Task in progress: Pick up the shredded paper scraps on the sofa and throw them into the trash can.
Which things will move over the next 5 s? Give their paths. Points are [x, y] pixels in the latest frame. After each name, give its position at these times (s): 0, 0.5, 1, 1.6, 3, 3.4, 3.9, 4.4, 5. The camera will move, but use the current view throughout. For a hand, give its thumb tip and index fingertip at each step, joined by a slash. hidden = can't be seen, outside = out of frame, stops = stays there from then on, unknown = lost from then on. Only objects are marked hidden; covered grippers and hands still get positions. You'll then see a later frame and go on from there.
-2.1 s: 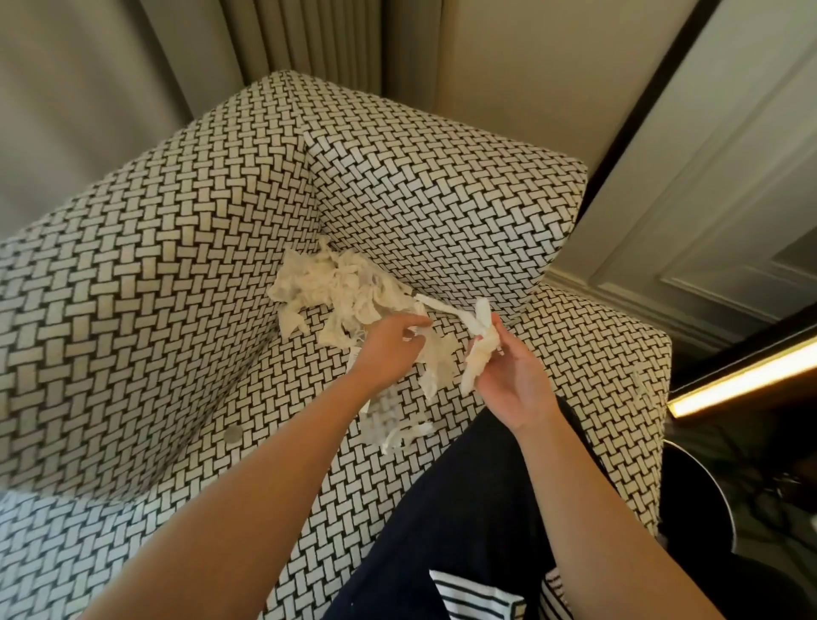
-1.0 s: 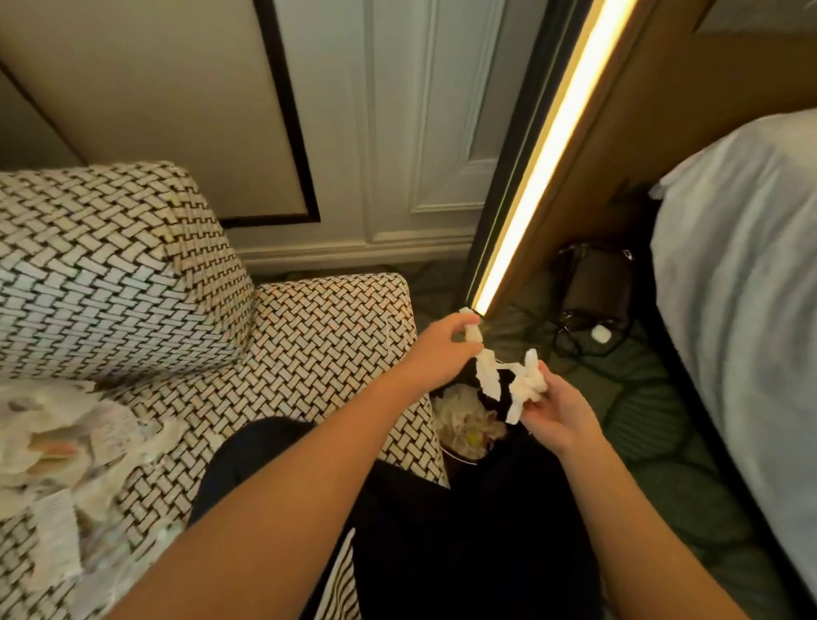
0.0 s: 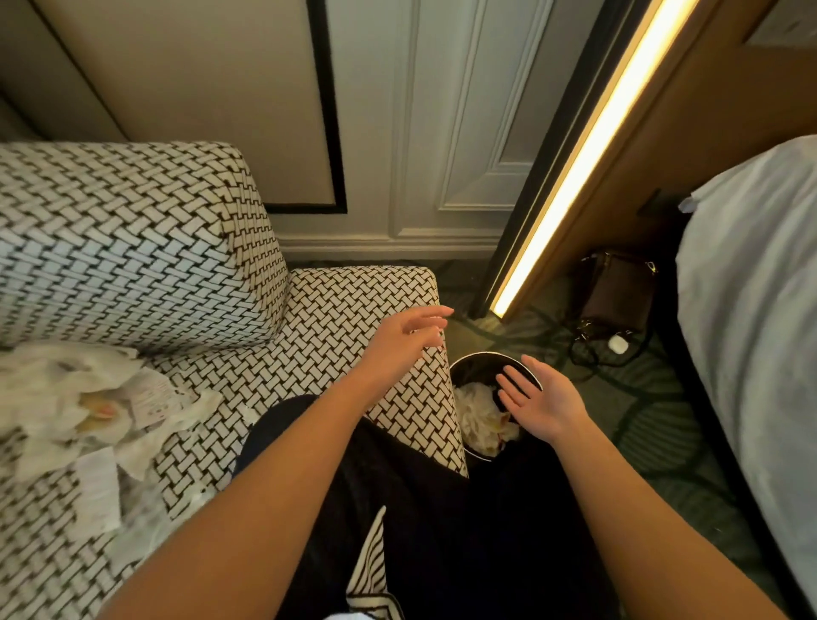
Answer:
white tissue strip: [163, 432] [169, 430] [174, 427] [159, 437] [170, 442] [162, 446] [170, 442] [249, 353] [490, 359]
white rectangular paper tag: [97, 492] [97, 492] [97, 492] [97, 492] [46, 492] [1, 471] [24, 453] [167, 354] [459, 293]
left hand: [440, 331]/[456, 307] [213, 346]/[228, 322] [61, 456]/[76, 429] [173, 525]/[179, 486] [29, 523]/[46, 496] outside/[0, 469] outside [129, 367]/[134, 345] [446, 284]/[438, 280]
right hand: [525, 361]/[519, 359] [332, 329]/[336, 325] [214, 420]/[231, 413] [198, 419]/[208, 440] [206, 457]/[212, 449] [189, 439]/[196, 440] [212, 444]/[214, 441] [274, 356]/[248, 360] [505, 364]/[490, 361]

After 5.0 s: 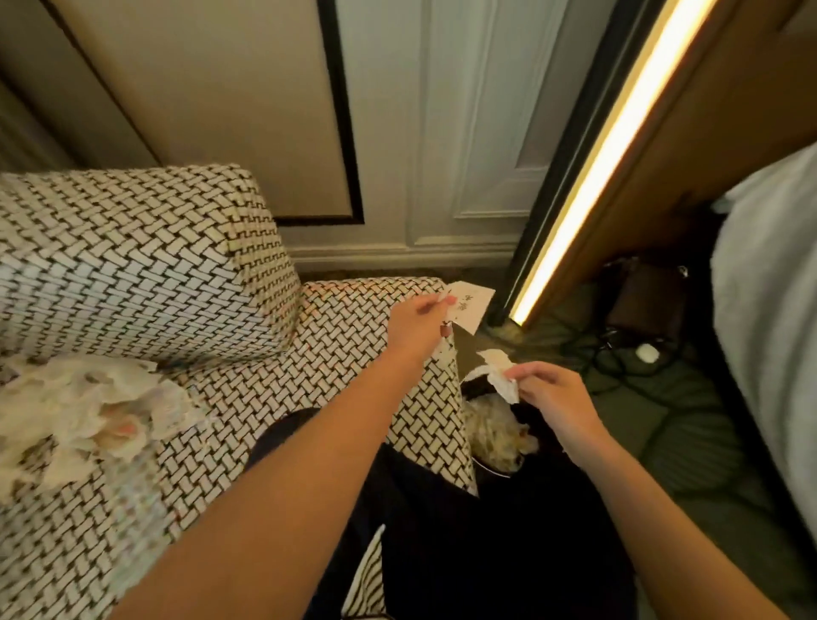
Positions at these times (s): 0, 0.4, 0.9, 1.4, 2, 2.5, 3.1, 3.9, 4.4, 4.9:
white tissue strip: [499, 373] [549, 404] [532, 405] hidden hidden hidden hidden hidden hidden hidden
white rectangular paper tag: [466, 306] [530, 358] hidden hidden hidden hidden hidden hidden hidden hidden
tiny paper sliver: hidden hidden hidden hidden [415, 337] [459, 347] hidden hidden hidden hidden
translucent plastic wrapper: [134, 511] [134, 511] [134, 511] [134, 511] [134, 511] [134, 511] [134, 511] [134, 511] [134, 511] [114, 528]
left hand: [452, 297]/[445, 292] [521, 352]/[516, 354] [510, 367]/[501, 356] [453, 361]/[457, 356] [389, 350]/[398, 340] [411, 361]/[418, 352] [457, 365]/[466, 356] [147, 414]/[162, 401] [62, 537]/[72, 520] [56, 545]/[70, 526]
right hand: [515, 379]/[499, 376] [565, 418]/[546, 407] [544, 409]/[534, 400] [497, 395]/[487, 380] [414, 378]/[421, 344] [449, 376]/[446, 366] [511, 393]/[512, 373] [189, 418]/[190, 409] [109, 585]/[102, 549] [134, 560]/[168, 559]

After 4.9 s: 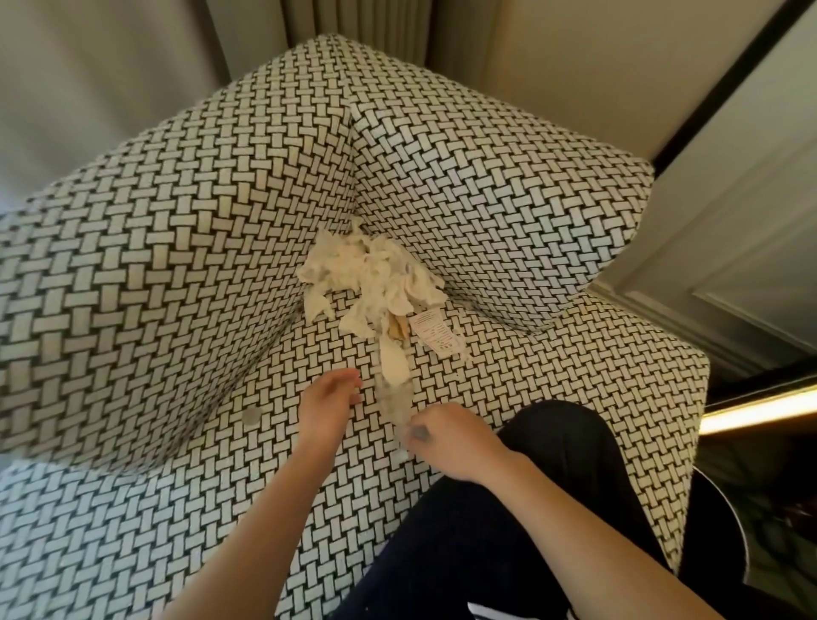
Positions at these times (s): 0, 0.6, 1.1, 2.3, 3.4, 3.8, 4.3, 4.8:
translucent plastic wrapper: [397, 396] [475, 374] [473, 406] [667, 399] [802, 548] hidden hidden hidden
printed paper scrap: [437, 332] [437, 330] [457, 342] [594, 339] hidden hidden hidden hidden
left hand: [349, 379]/[360, 372] [443, 362]/[455, 352] [442, 357]/[464, 334] [619, 328]/[610, 313] [772, 472]/[739, 479] [763, 467]/[744, 470] [692, 372]/[702, 370] [438, 319]/[447, 317]
right hand: [403, 432]/[414, 446] [490, 350]/[515, 374] [504, 347]/[514, 341] [761, 404]/[761, 399] outside outside [729, 420]/[717, 411] [523, 334]/[509, 328]

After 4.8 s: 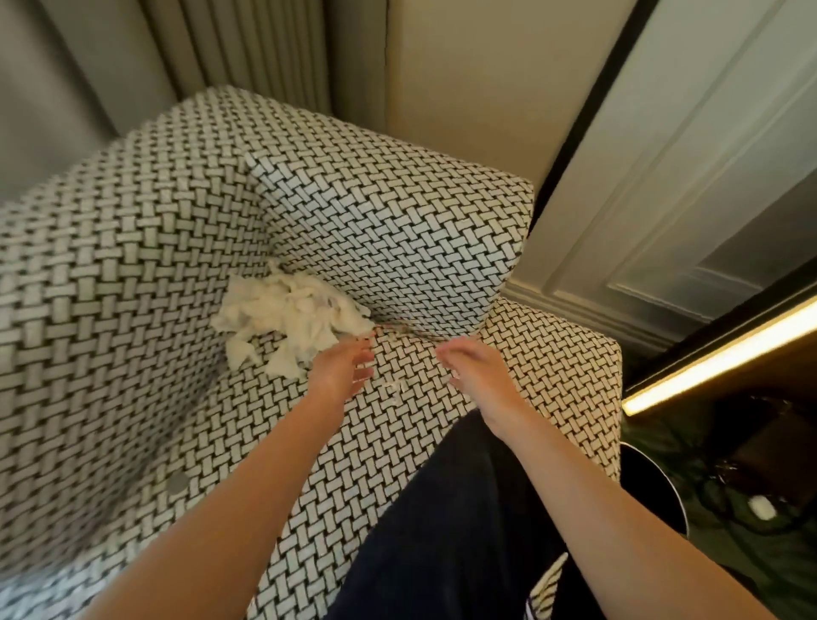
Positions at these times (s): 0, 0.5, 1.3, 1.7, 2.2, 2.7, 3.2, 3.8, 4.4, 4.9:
crumpled white tissue scrap: hidden hidden [322, 341] [339, 347] [373, 388] [407, 366] [411, 363] [447, 335] [562, 366] [763, 476]
orange and white paper scrap: [339, 362] [339, 362] [339, 362] [339, 362] [339, 362] [358, 372] [372, 396] [360, 372] [446, 343] [658, 392]
left hand: [361, 348]/[372, 345] [304, 404]/[312, 397] [327, 349]/[323, 335] [331, 351]/[324, 341] [388, 407]/[390, 403] [351, 402]/[365, 362] [350, 416]/[373, 388] [365, 388]/[357, 382] [451, 362]/[436, 349] [661, 413]/[647, 402]
right hand: [441, 351]/[429, 347] [375, 424]/[372, 380] [379, 378]/[376, 368] [380, 375]/[376, 363] [370, 386]/[368, 379] [410, 362]/[415, 348] [418, 353]/[418, 342] [463, 344]/[441, 341] [561, 371]/[544, 358] [765, 470]/[743, 457]

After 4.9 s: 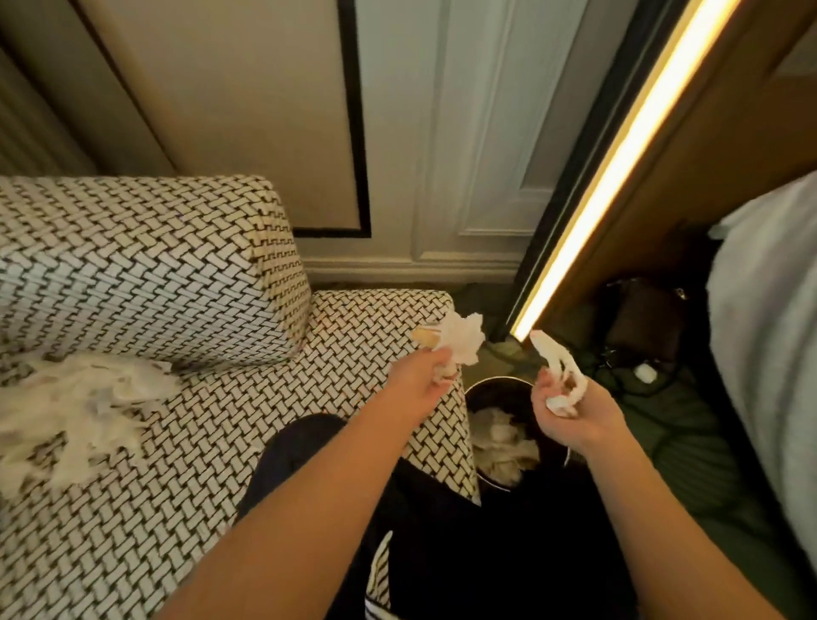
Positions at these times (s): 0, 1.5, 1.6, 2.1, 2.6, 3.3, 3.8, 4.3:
pile of shredded tissue: [77, 409] [77, 409] [77, 409] [77, 409] [77, 409] [80, 418] [70, 425] [79, 429]
left hand: [456, 356]/[452, 348] [446, 341]/[452, 336] [414, 332]/[425, 324] [174, 396]/[187, 387] [92, 480]/[4, 480] [104, 479]/[6, 480] [107, 480]/[12, 479] [107, 480]/[17, 480]
right hand: [562, 367]/[542, 364] [532, 349]/[505, 346] [502, 338]/[478, 334] [268, 348]/[260, 348] [132, 385]/[144, 370] [53, 411]/[107, 376] [92, 413]/[83, 389] [4, 397]/[20, 365]

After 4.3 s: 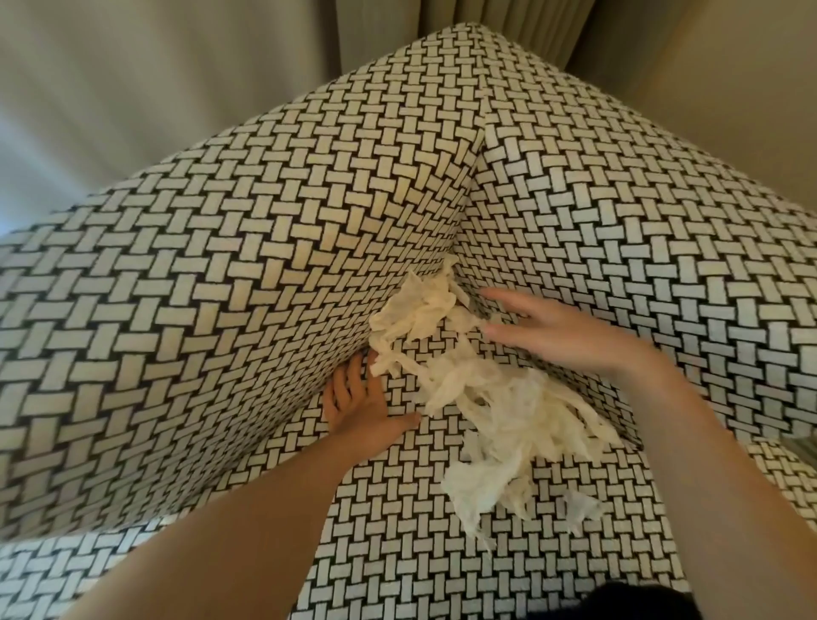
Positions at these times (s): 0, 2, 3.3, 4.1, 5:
pile of shredded tissue: [492, 396] [465, 419] [502, 431] stops
long white tissue piece: hidden hidden [398, 448] [402, 433] outside
small white tissue piece: hidden hidden [523, 522] [618, 525] outside
left hand: [422, 410]/[368, 346] [403, 402]/[369, 344] [364, 451]/[386, 446] [376, 447]/[369, 407] outside
right hand: [475, 325]/[474, 284] [435, 440]/[459, 384] [529, 516]/[532, 520] [640, 531]/[637, 516] outside

